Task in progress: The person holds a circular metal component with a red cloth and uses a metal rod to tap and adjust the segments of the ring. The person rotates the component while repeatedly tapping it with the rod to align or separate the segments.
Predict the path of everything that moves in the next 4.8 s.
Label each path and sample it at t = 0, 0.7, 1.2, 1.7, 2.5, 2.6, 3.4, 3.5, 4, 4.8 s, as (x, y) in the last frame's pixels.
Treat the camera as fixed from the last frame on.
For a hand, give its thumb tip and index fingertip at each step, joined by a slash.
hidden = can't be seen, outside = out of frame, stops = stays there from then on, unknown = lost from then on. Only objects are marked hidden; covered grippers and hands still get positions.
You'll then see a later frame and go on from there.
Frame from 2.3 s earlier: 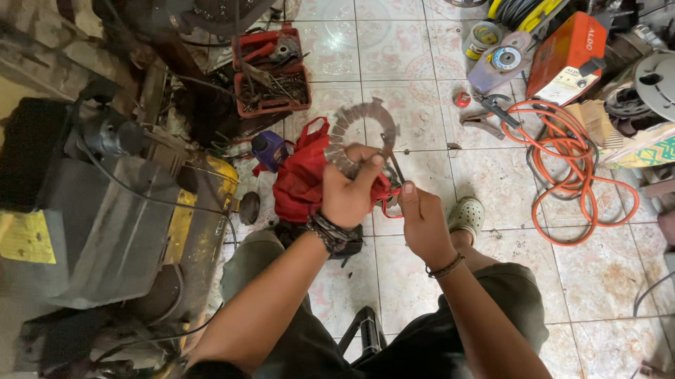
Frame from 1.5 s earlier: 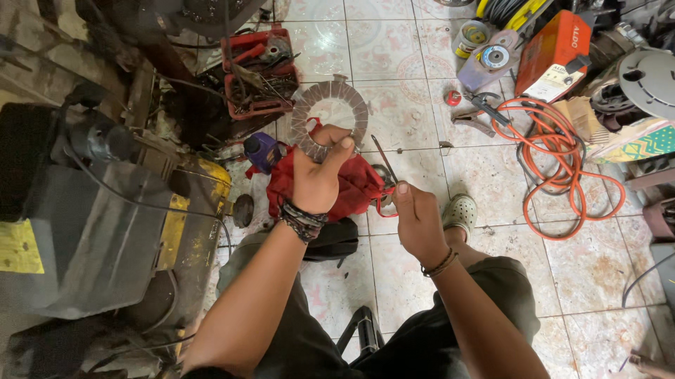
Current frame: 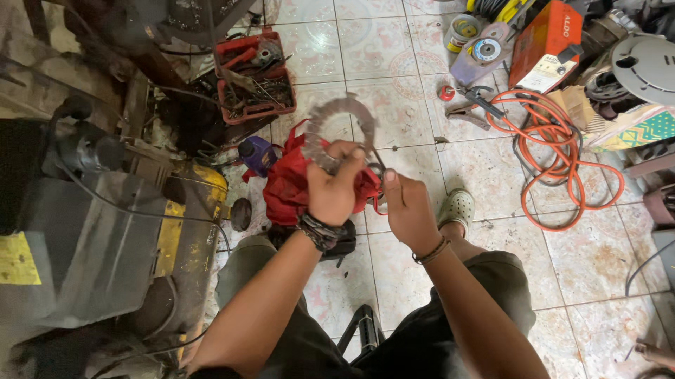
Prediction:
segmented clutch plate ring: (340, 133) (309, 121) (322, 122) (354, 144) (317, 117) (319, 122) (348, 136) (360, 143) (301, 118) (332, 131)
left hand: (361, 151)/(363, 157) (332, 138)/(333, 145) (343, 141)/(345, 148) (374, 163)/(376, 166) (332, 144)/(331, 154) (341, 140)/(341, 151) (367, 156)/(369, 159) (377, 162)/(377, 167) (325, 133)/(325, 142) (350, 151)/(353, 155)
right hand: (394, 168)/(390, 204) (404, 181)/(403, 217) (396, 178)/(397, 212) (402, 172)/(398, 208) (402, 180)/(400, 215) (400, 180)/(397, 216) (403, 177)/(400, 213) (404, 174)/(399, 209) (396, 183)/(397, 218) (393, 179)/(394, 215)

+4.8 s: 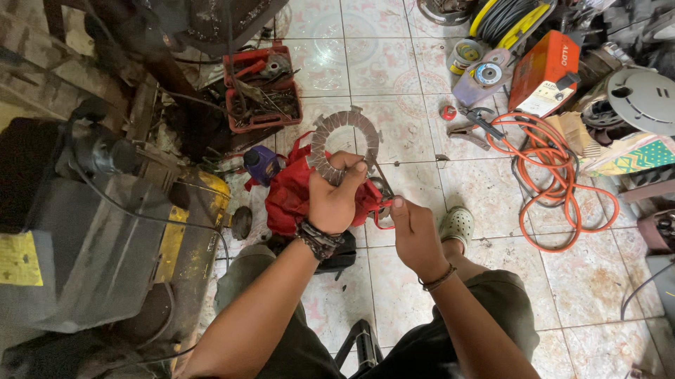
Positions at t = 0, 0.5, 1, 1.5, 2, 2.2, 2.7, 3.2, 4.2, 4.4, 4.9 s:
segmented clutch plate ring: (345, 145) (310, 129) (376, 172) (408, 160) (390, 140) (388, 139) (387, 141) (363, 128) (382, 135) (368, 130) (371, 129)
thin hacksaw blade: (394, 198) (403, 195) (429, 198) (444, 195) (412, 191) (405, 192) (398, 193) (391, 197) (395, 191) (389, 195) (389, 190)
left hand: (361, 165)/(364, 169) (333, 144)/(324, 154) (383, 195)/(383, 190) (400, 189)/(395, 203) (373, 168)/(375, 185) (365, 170)/(367, 189) (372, 169)/(366, 190) (348, 162)/(352, 180) (360, 166)/(362, 185) (350, 163)/(351, 182) (358, 159)/(358, 180)
right hand: (401, 195)/(401, 230) (408, 196)/(407, 228) (420, 187)/(409, 205) (431, 180)/(424, 196) (423, 193)/(389, 207) (413, 192)/(385, 210) (404, 191)/(382, 215) (399, 198)/(383, 224) (403, 193)/(387, 220) (397, 198)/(389, 225) (395, 192)/(387, 222)

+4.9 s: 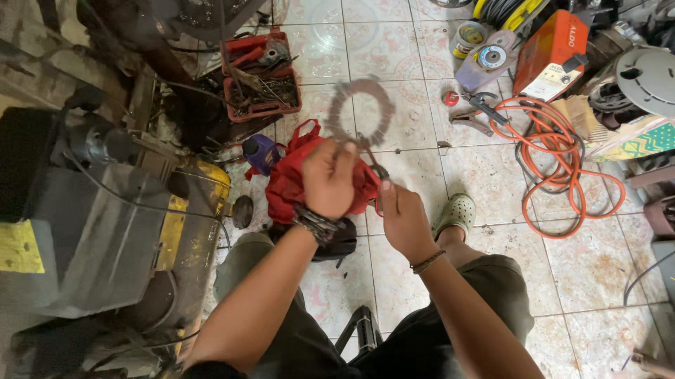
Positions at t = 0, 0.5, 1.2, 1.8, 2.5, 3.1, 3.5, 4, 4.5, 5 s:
segmented clutch plate ring: (361, 114) (379, 124) (365, 152) (361, 149) (367, 161) (314, 130) (329, 136) (334, 138) (372, 168) (391, 147)
thin hacksaw blade: (382, 177) (423, 175) (418, 177) (405, 178) (396, 177) (408, 182) (396, 182) (404, 182) (422, 189) (429, 186)
left hand: (348, 145)/(349, 166) (373, 157)/(374, 173) (380, 169)/(385, 161) (382, 172)/(383, 158) (384, 177)/(382, 170) (340, 147)/(340, 147) (352, 155)/(352, 152) (355, 157)/(356, 153) (382, 188)/(385, 177) (388, 180)/(390, 184)
right hand: (388, 178)/(380, 209) (415, 164)/(397, 160) (421, 164)/(393, 186) (413, 175)/(384, 192) (404, 174)/(399, 208) (417, 182)/(415, 217) (405, 180)/(398, 211) (411, 178)/(394, 206) (401, 180)/(398, 190) (414, 170)/(413, 182)

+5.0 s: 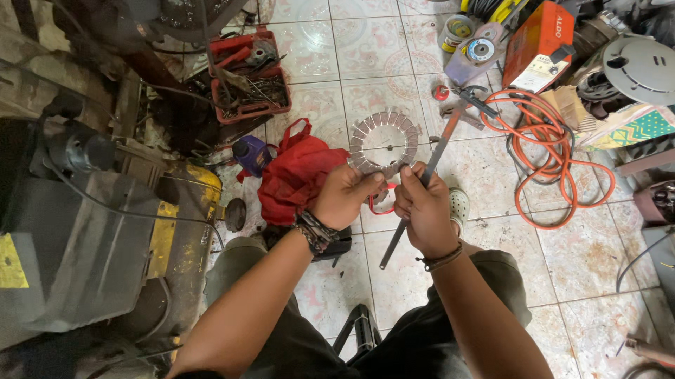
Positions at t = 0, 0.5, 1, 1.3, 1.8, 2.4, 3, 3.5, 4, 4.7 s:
segmented clutch plate ring: (384, 144) (362, 133) (358, 128) (335, 118) (376, 136) (376, 152) (363, 138) (348, 133) (339, 130) (351, 143)
thin hacksaw blade: (423, 183) (388, 186) (382, 182) (380, 183) (422, 176) (419, 180) (419, 175) (384, 170) stops
left hand: (382, 178)/(385, 181) (353, 168)/(354, 175) (348, 162)/(344, 178) (333, 150)/(330, 169) (373, 173)/(369, 189) (382, 178)/(383, 174) (373, 165)/(374, 158) (359, 166)/(362, 163) (350, 169)/(353, 166) (369, 163)/(372, 163)
right hand: (408, 167)/(407, 179) (394, 182)/(384, 211) (393, 181)/(379, 208) (384, 180)/(381, 210) (409, 165)/(395, 159) (405, 164)/(404, 175) (413, 158)/(393, 167) (391, 170)/(362, 187) (386, 171)/(373, 199) (386, 164)/(378, 199)

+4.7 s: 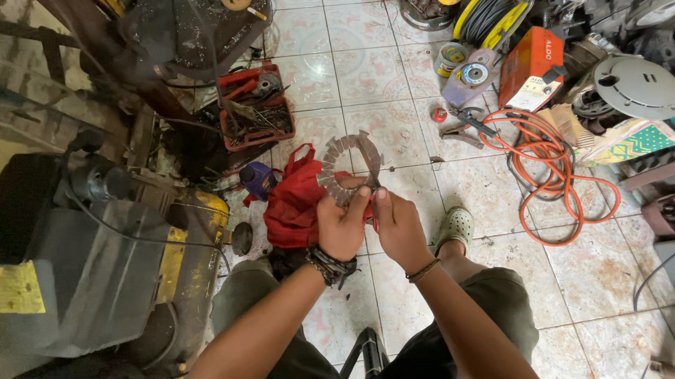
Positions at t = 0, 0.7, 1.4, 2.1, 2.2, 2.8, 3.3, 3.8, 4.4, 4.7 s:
segmented clutch plate ring: (350, 167) (343, 153) (375, 176) (376, 163) (375, 162) (342, 141) (343, 143) (338, 143) stops
thin hacksaw blade: (379, 189) (413, 198) (421, 206) (413, 205) (413, 203) (377, 202) (358, 188) (351, 187) stops
left hand: (368, 186)/(371, 186) (353, 178)/(353, 171) (364, 180)/(367, 178) (377, 193)/(371, 200) (374, 191)/(372, 197) (342, 174)/(339, 180) (341, 176)/(342, 172) (337, 176)/(337, 176) (335, 182)/(336, 180) (334, 181)/(334, 178)
right hand: (385, 187)/(378, 220) (410, 188)/(389, 197) (407, 190)/(404, 200) (397, 189)/(393, 197) (395, 191)/(392, 196) (382, 211)/(373, 195) (375, 221)/(365, 195) (374, 221)/(354, 195) stops

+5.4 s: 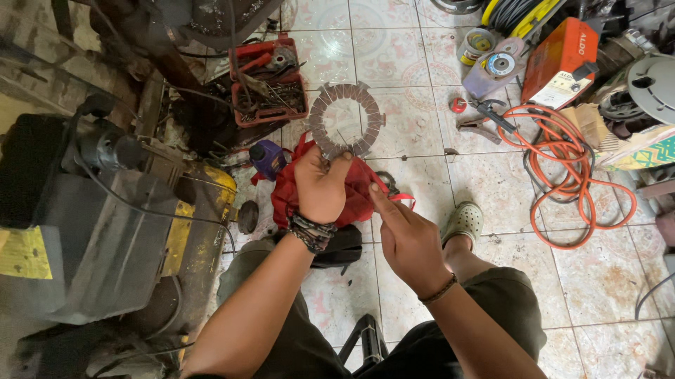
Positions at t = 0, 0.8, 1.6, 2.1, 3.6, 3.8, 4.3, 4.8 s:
segmented clutch plate ring: (345, 120) (352, 126) (354, 129) (347, 126) (359, 131) (354, 129) (352, 127) (359, 131)
left hand: (346, 151)/(343, 159) (354, 156)/(353, 162) (352, 162)/(355, 162) (346, 159)/(351, 160) (354, 166)/(357, 163) (352, 166)/(355, 163) (350, 163)/(352, 161) (357, 165)/(361, 165)

